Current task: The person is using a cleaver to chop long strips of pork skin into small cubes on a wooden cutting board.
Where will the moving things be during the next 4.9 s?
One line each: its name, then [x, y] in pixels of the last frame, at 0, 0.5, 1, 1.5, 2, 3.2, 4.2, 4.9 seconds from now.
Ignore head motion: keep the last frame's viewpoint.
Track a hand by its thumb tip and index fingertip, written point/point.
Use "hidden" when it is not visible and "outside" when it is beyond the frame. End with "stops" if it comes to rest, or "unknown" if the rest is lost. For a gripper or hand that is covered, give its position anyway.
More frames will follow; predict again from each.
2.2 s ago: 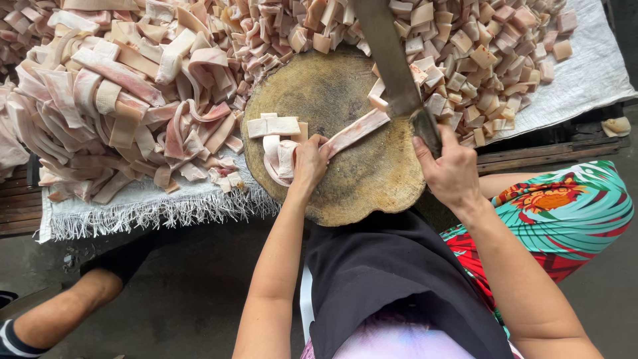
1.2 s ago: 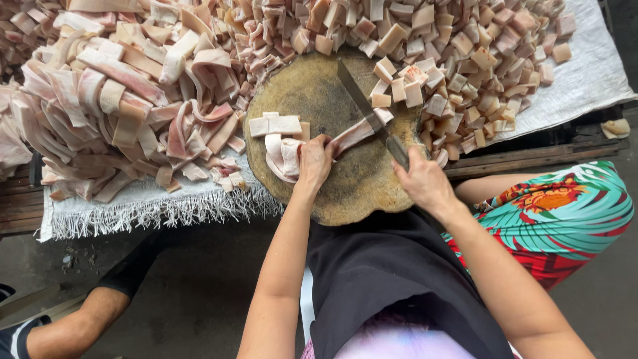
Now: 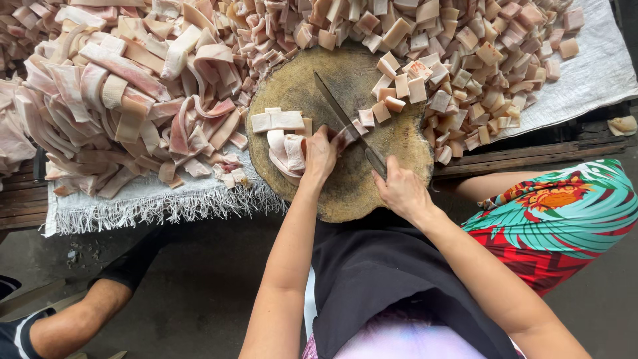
steel cleaver: [345, 120] [395, 87] [372, 108] [356, 100] [364, 70] [339, 120] [366, 106] [376, 104]
long pinkish pork skin strip: [344, 137] [362, 119] [350, 127] [354, 128] [349, 131] [315, 126] hidden hidden
twisted pork skin strip: hidden hidden hidden hidden hidden hidden [292, 93] [334, 125]
left hand: [338, 133]/[334, 133] [360, 112]/[356, 113] [340, 147]/[329, 142] [346, 144]/[340, 145] [345, 142]/[339, 141] [328, 149]/[340, 130] [268, 71]/[273, 50] [309, 141]/[300, 137]
right hand: [372, 169]/[387, 164] [410, 162]/[418, 164] [395, 167]/[409, 165] [382, 162]/[395, 155] [390, 151]/[404, 144] [377, 170]/[388, 170] [388, 165]/[405, 161] [394, 162]/[407, 161]

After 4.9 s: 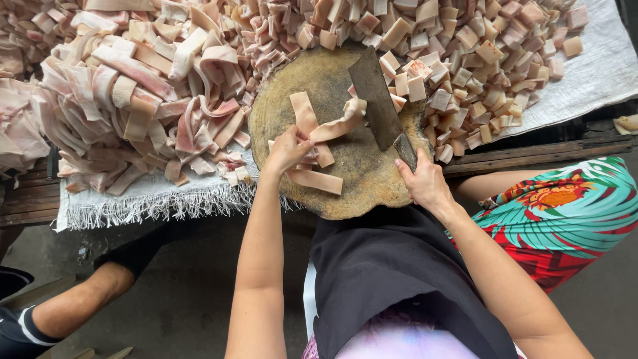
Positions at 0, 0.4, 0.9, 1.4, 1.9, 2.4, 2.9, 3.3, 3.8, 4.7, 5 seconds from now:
steel cleaver: [379, 104] [376, 102] [357, 113] [370, 101] [324, 137] [354, 130] [445, 108] [393, 140] [401, 103] [371, 82] [387, 101]
twisted pork skin strip: [337, 125] [340, 132] [345, 124] [348, 127] [357, 126] [374, 123] [380, 128] hidden hidden hidden hidden
long white pork skin strip: hidden hidden hidden hidden hidden [291, 149] [291, 149] [277, 101] [360, 121] [351, 132] [348, 137]
pink-tipped pork skin strip: hidden hidden hidden hidden hidden [274, 115] [272, 128] stops
left hand: [313, 142]/[304, 137] [311, 144]/[304, 141] [334, 129]/[331, 124] [312, 145]/[303, 134] [308, 143]/[298, 135] [275, 94]/[266, 93] [355, 140]/[352, 127] [283, 114]/[265, 111] [350, 128]/[339, 118] [333, 141]/[330, 146] [333, 143]/[330, 146]
right hand: [397, 161]/[410, 161] [395, 161]/[409, 160] [384, 173]/[396, 169] [396, 157]/[413, 155] [358, 183]/[370, 179] [389, 192]/[397, 193] [458, 186]/[463, 188] [435, 180]/[446, 172] [422, 165]/[438, 158] [395, 156]/[408, 145] [412, 160]/[423, 153]

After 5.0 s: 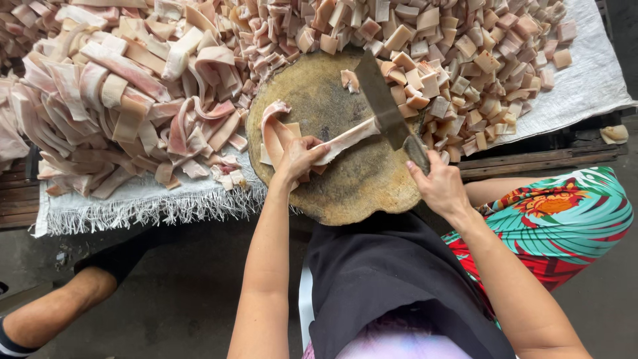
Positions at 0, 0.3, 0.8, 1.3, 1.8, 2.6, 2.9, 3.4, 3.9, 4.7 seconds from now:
steel cleaver: [384, 104] [404, 68] [376, 81] [363, 108] [341, 126] [378, 64] [352, 108] [371, 57] [364, 101] [382, 112]
long white pork skin strip: [344, 140] [346, 139] [342, 142] [344, 144] [339, 147] [352, 128] [348, 133] [356, 126] [349, 130] hidden
pink-tipped pork skin strip: [269, 132] [269, 132] [269, 132] [269, 132] [269, 132] [269, 132] [269, 132] [269, 132] [269, 132] [277, 144]
left hand: [329, 145]/[326, 148] [329, 145]/[325, 148] [328, 146]/[326, 150] [330, 146]/[328, 150] [331, 143]/[329, 147] [337, 133]/[333, 132] [336, 136]/[332, 135] [344, 132]/[342, 130] [344, 130]/[340, 125] [274, 142]/[277, 133]
right hand: [409, 163]/[419, 156] [419, 153]/[431, 148] [407, 155]/[421, 142] [391, 162]/[403, 157] [370, 176]/[384, 170] [407, 147]/[419, 135] [377, 161]/[393, 156] [395, 146]/[409, 137] [395, 166]/[405, 164] [414, 169]/[430, 163]

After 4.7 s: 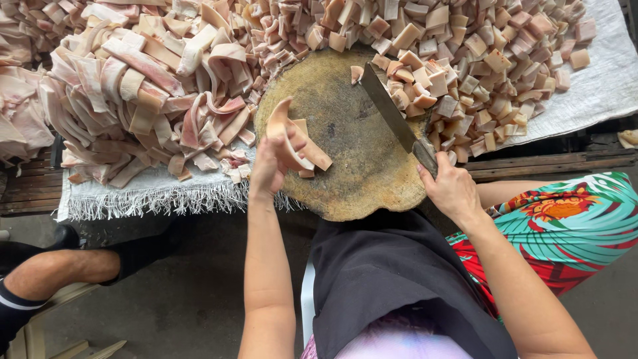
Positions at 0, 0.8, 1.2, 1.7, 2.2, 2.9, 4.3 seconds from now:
steel cleaver: [390, 110] [402, 104] [373, 69] [387, 72] [375, 107] [378, 98] [377, 107]
pink-tipped pork skin strip: [282, 135] [343, 136] [343, 136] [344, 135] [348, 138] [356, 136] [354, 135]
left hand: [282, 137]/[286, 129] [329, 144]/[319, 135] [327, 147]/[318, 148] [334, 145]/[326, 144] [339, 145]/[331, 144] [342, 141]/[342, 135] [348, 138]/[344, 134]
right hand: [420, 168]/[436, 162] [420, 164]/[434, 159] [400, 158]/[413, 149] [413, 146]/[427, 138] [403, 158]/[418, 151] [407, 158]/[419, 151] [404, 162]/[417, 160]

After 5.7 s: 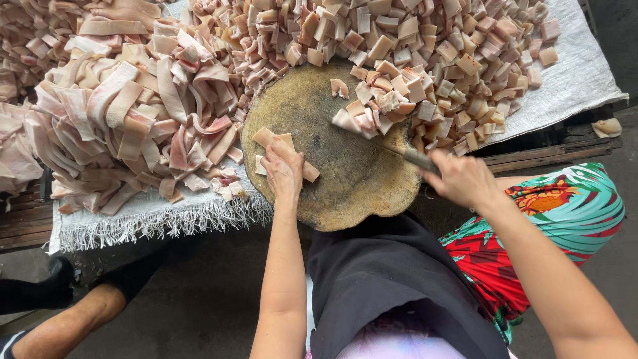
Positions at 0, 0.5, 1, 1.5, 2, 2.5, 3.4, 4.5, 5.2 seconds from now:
steel cleaver: [377, 143] [375, 77] [388, 123] [384, 92] [364, 127] [359, 132] [354, 98] [336, 137] [451, 92]
tan pork skin strip: [285, 154] [278, 160] [340, 142] [348, 154] [337, 165] [345, 156] [346, 152] [335, 158] hidden
bunch of pork skin cubes: [367, 115] [382, 78] [384, 91] [384, 91] [384, 91] [384, 91] [384, 91] [384, 91] [406, 61]
left hand: [303, 155]/[266, 146] [280, 158]/[276, 157] [337, 141]/[343, 135] [321, 169]/[317, 165] [315, 175]/[313, 173] [323, 166]/[319, 161] [333, 158]/[331, 155] [332, 153]/[327, 153] [411, 104]/[395, 59]
right hand: [422, 173]/[436, 163] [412, 140]/[424, 135] [414, 178]/[428, 168] [414, 170]/[426, 156] [396, 176]/[409, 169] [388, 180]/[403, 174] [390, 170]/[400, 162] [373, 186]/[386, 180] [444, 161]/[451, 166]

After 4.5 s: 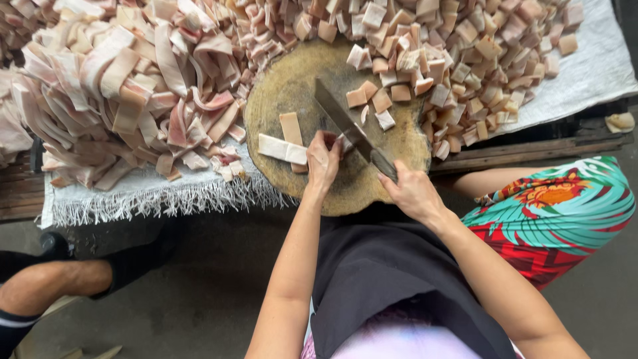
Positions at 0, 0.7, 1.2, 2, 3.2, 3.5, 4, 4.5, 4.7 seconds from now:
steel cleaver: [345, 122] [471, 79] [485, 51] [461, 67] [429, 84] [412, 99] [415, 98] [394, 70] [388, 60]
flat white pork skin strip: [283, 150] [283, 150] [283, 150] [283, 150] [286, 153] [289, 154] [320, 149] [371, 123] [371, 124]
bunch of pork skin cubes: [391, 80] [429, 43] outside outside hidden hidden hidden hidden hidden
left hand: [338, 138]/[333, 138] [424, 89]/[413, 39] [406, 21]/outside [384, 74]/[410, 56] [262, 160]/[271, 134] [270, 166]/[272, 146] [313, 153]/[312, 143] [345, 128]/[343, 126] [345, 129]/[342, 126]
right hand: [381, 175]/[394, 170] [457, 153]/[462, 158] [464, 127]/[467, 131] [457, 150]/[465, 143] [441, 155]/[451, 149] [429, 164]/[444, 150] [431, 166]/[446, 154] [422, 156]/[435, 141] [410, 158]/[424, 146]

